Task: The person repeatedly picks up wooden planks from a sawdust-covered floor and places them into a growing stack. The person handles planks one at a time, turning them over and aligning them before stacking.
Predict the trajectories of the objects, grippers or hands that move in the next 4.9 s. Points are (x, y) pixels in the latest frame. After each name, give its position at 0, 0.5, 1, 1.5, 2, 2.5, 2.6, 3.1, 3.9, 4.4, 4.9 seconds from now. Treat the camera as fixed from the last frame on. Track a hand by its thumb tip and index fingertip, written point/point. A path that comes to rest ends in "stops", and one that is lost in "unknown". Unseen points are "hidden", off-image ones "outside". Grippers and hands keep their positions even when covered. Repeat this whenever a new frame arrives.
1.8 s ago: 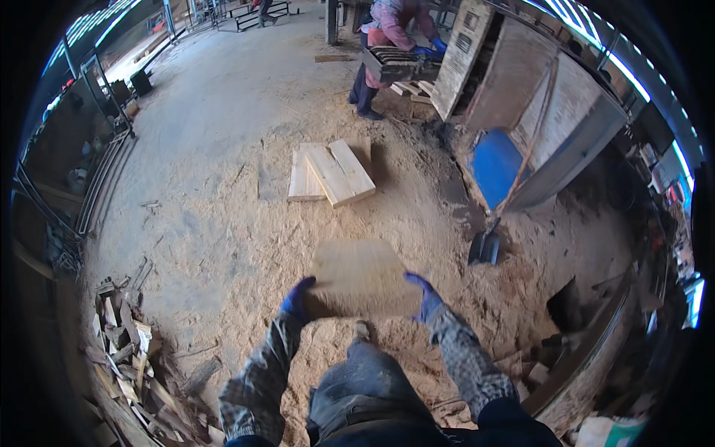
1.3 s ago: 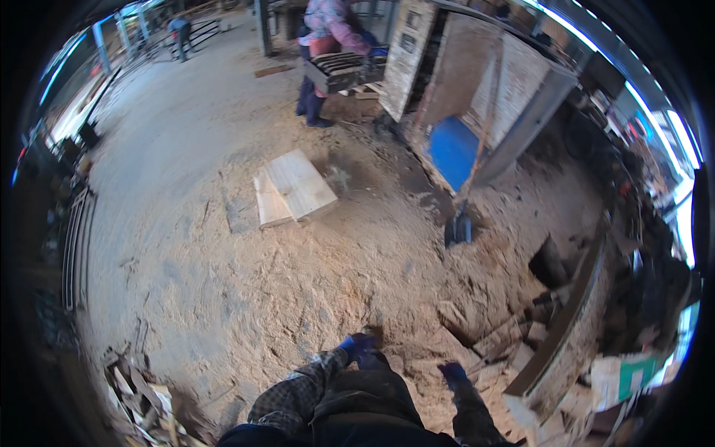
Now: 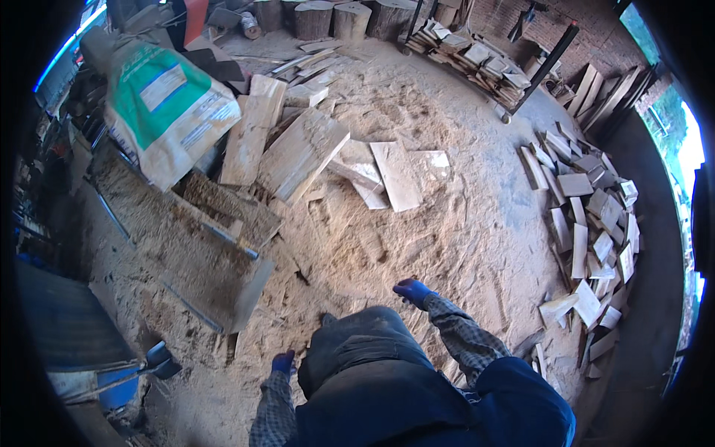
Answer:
wide sawdust-covered plank: (304, 154) (304, 154) (311, 151) (312, 191) (318, 233) (329, 394) (316, 410) outside outside hidden hidden
left hand: (292, 352)/(294, 357) (335, 264)/(328, 268) (362, 185)/(362, 195) (327, 220)/(335, 221) (331, 266)/(340, 257) (357, 426)/(352, 417) (342, 442)/(337, 433) outside (289, 436)/(288, 431) (284, 431)/(286, 431) (305, 342)/(305, 344)
right hand: (395, 288)/(397, 293) (407, 202)/(418, 205) (345, 122)/(347, 132) (336, 142)/(334, 159) (336, 188)/(340, 194) (305, 371)/(317, 371) (288, 394)/(301, 395) outside (319, 365)/(320, 368) (399, 377)/(407, 378) (404, 329)/(405, 331)

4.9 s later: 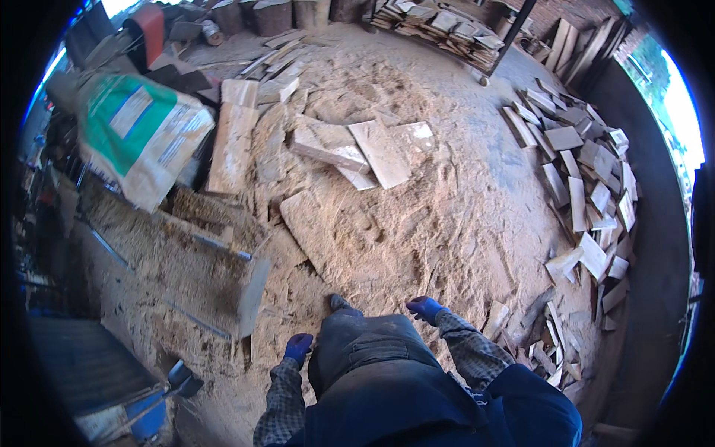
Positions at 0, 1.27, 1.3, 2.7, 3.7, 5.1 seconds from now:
thick bark-edged plank: (330, 143) (325, 154) (319, 157) (375, 140) hidden (394, 152)
thick pale wooden slab: (279, 89) (279, 89) (279, 89) (279, 89) (272, 97) (335, 135)
left hand: (310, 337)/(311, 338) (297, 154)/(287, 154) (294, 153)/(284, 152) (286, 112)/(275, 118) (259, 107)/(258, 111) (344, 106)/(339, 119)
right hand: (406, 307)/(408, 309) (401, 205)/(405, 200) (400, 204)/(404, 199) (372, 117)/(382, 102) unknown

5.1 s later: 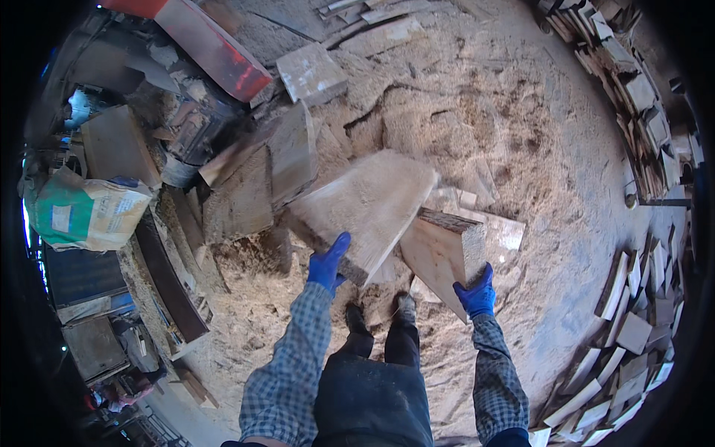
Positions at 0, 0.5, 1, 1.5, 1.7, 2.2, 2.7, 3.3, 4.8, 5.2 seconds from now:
thick bark-edged plank: (445, 255) (438, 239) (453, 250) (423, 247) (432, 245) (426, 239) (402, 296) (353, 359) (176, 394) (176, 394)
thick pale wooden slab: (363, 212) (391, 216) stops
left hand: (349, 238)/(344, 238) (313, 249)/(325, 255) (364, 302)/(359, 294) (445, 315)/(412, 280) (458, 309)/(428, 268) (449, 306)/(430, 276) (347, 362)/(330, 329) (287, 419)/(287, 410) (215, 404)/(222, 399) (214, 402)/(218, 406)
right hand: (457, 285)/(486, 263) (433, 253)/(471, 239) (436, 275)/(476, 263) (398, 331)/(435, 323) (400, 335)/(435, 325) (405, 341)/(430, 328) (401, 361)/(393, 364) (347, 409)/(354, 419) (206, 387)/(207, 372) (273, 406)/(286, 411)

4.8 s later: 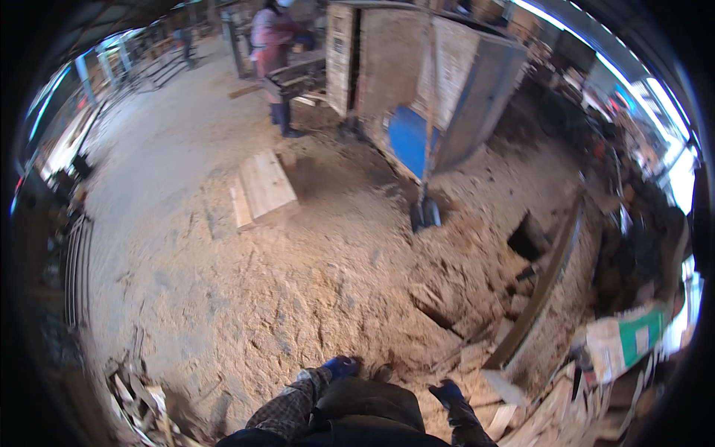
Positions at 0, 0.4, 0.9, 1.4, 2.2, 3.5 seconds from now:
yellowish wooden offcut: hidden hidden hidden (628, 290) (617, 297) outside
left hand: (359, 367)/(355, 365) (346, 352)/(333, 352) (495, 347)/(491, 326) (515, 329)/(506, 319) (510, 325)/(502, 313) (351, 420)/(345, 418)
right hand: (429, 387)/(440, 381) outside (490, 436)/(481, 437) (600, 292)/(609, 290) (595, 321)/(607, 321) outside

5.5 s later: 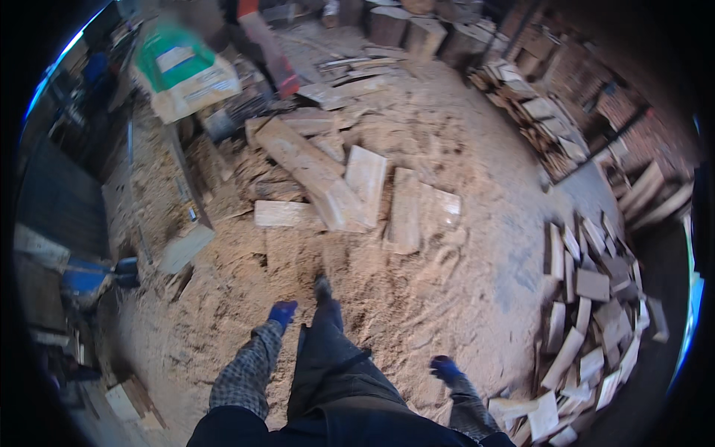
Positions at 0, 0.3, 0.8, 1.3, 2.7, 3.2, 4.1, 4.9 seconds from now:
narrow dusty wood strip: hidden (217, 167) (217, 167) (260, 268) hidden hidden hidden hidden
thick brown wooden plank: hidden hidden (218, 162) (218, 162) (231, 184) (305, 243) (108, 395) hidden
left hand: (295, 301)/(295, 309) (270, 282)/(263, 287) (225, 198)/(226, 205) (293, 344)/(290, 346) (244, 214)/(243, 223) (298, 251)/(300, 255) (125, 414)/(132, 414) (264, 330)/(263, 330)
right hand: (433, 361)/(431, 359) (396, 315)/(396, 315) (410, 283)/(412, 288) (401, 235)/(403, 239) (256, 186)/(264, 180) (325, 222)/(330, 235) (110, 376)/(119, 374) (368, 256)/(378, 260)

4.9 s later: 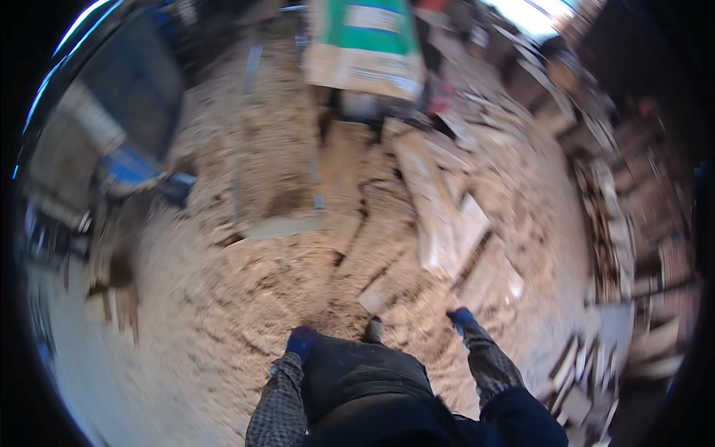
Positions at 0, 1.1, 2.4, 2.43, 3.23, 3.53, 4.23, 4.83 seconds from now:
thin rectangular wooden board: (483, 274) (483, 274) (483, 274) (483, 274) (483, 274) (483, 274) (518, 311) (510, 336)
long tan wooden board: (422, 184) (422, 184) (484, 338) (482, 340) (502, 344) (507, 336) (502, 356) (494, 331)
tapered bark-edged board: (439, 251) (439, 251) (501, 374) (500, 377) (501, 347) (501, 345) hidden hidden
left hand: (323, 337)/(318, 335) (419, 254)/(407, 245) (458, 357)/(454, 354) (456, 359)/(453, 354) (472, 360)/(460, 361) (457, 326)/(455, 325) (494, 337)/(488, 337) (454, 305)/(450, 295)
right hand: (447, 316)/(452, 323) (452, 272)/(460, 269) (504, 404)/(496, 409) (504, 407)/(495, 413) (500, 367)/(492, 368) (498, 369)/(488, 372) (492, 375)/(481, 378) (491, 370)/(480, 377)

